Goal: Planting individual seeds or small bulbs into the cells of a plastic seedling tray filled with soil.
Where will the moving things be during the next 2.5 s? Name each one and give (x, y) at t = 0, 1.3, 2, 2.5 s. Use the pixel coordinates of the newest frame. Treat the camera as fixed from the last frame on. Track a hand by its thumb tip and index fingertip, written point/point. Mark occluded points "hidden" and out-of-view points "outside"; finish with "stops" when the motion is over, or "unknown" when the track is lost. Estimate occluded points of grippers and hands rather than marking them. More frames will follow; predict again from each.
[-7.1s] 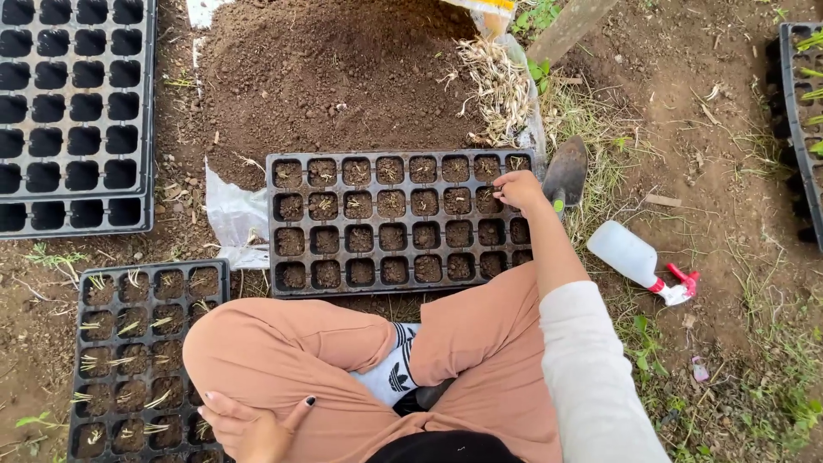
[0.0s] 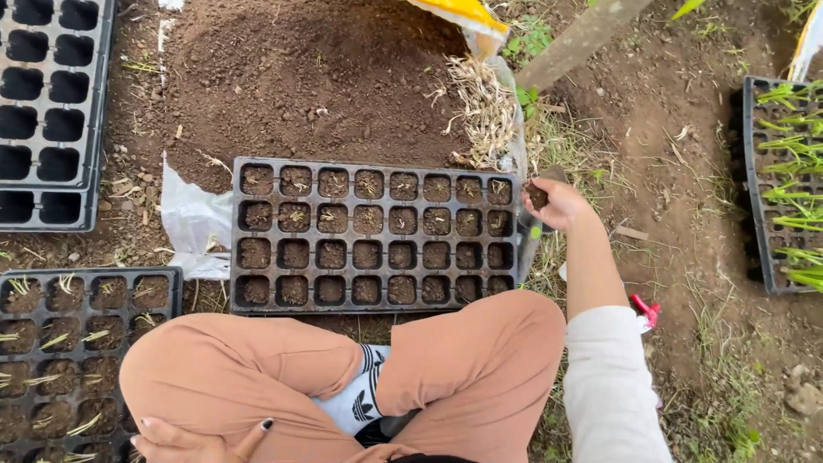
small sprouted bulb: (534, 194) (512, 219) stops
right hand: (533, 182)/(528, 185) (524, 223)/(509, 215) (522, 215)/(504, 213) (526, 226)/(509, 210)

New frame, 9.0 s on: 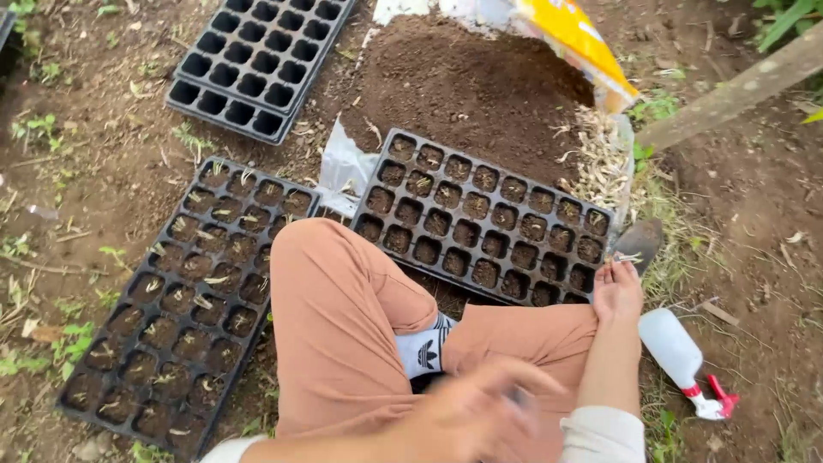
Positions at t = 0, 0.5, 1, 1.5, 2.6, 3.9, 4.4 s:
small bulb with pale shoots: (625, 258) (450, 196) (391, 192) stops
left hand: (527, 402)/(555, 392) (322, 322)/(332, 361) (317, 323)/(322, 357) (318, 326)/(322, 359) stops
right hand: (613, 262)/(627, 258) (450, 201)/(452, 195) (391, 194)/(389, 192) (405, 201)/(400, 209) (402, 199)/(403, 189) (371, 200)/(381, 182) (371, 203)/(381, 187)

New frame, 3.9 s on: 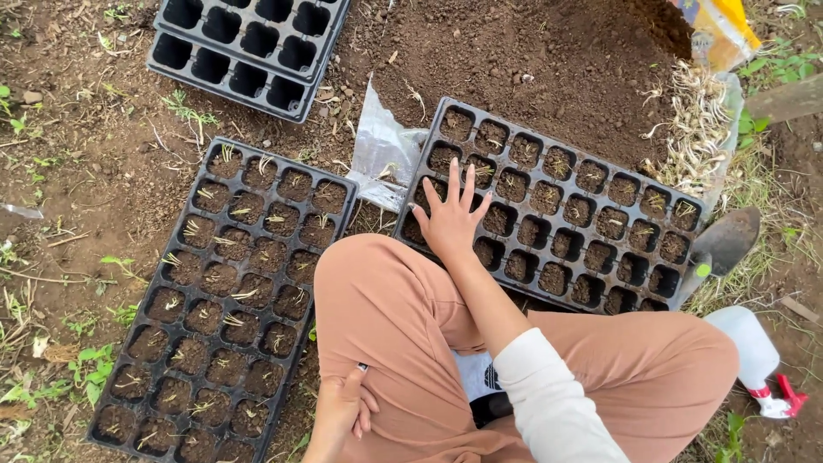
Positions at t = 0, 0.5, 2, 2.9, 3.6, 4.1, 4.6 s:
right hand: (414, 205)/(426, 183) (413, 209)/(425, 188) (391, 196)/(373, 201) (396, 207)/(380, 208) (375, 203)/(373, 211) (430, 108)/(425, 111) (425, 111)/(423, 94)

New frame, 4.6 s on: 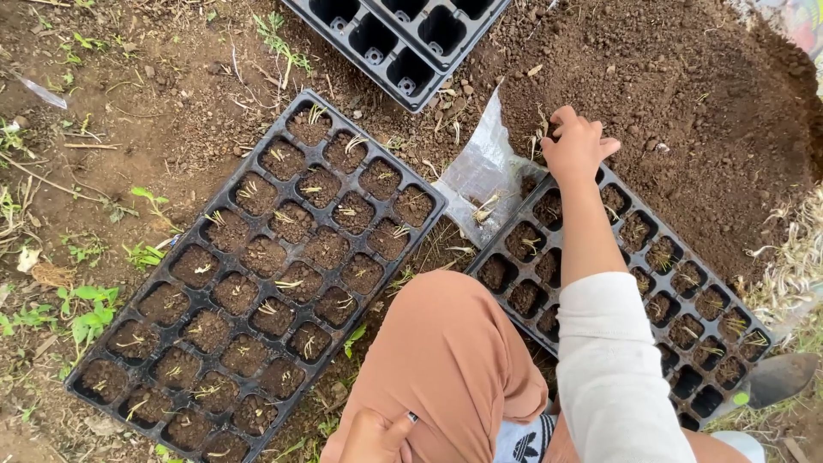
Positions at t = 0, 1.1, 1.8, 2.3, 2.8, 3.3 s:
small bulb with a thin curved stem: (544, 129) (666, 191) (723, 370) (643, 350) (620, 348) (608, 345)
left hand: (416, 414)/(405, 461) (410, 407)/outside (391, 401)/(403, 460) (398, 402)/outside (397, 408)/outside (399, 409)/outside
right hand: (545, 142)/(552, 124) (656, 209)/(664, 184) (718, 376)/(712, 357) (649, 352)/(646, 344) (626, 348)/(622, 342) (613, 349)/(610, 341)

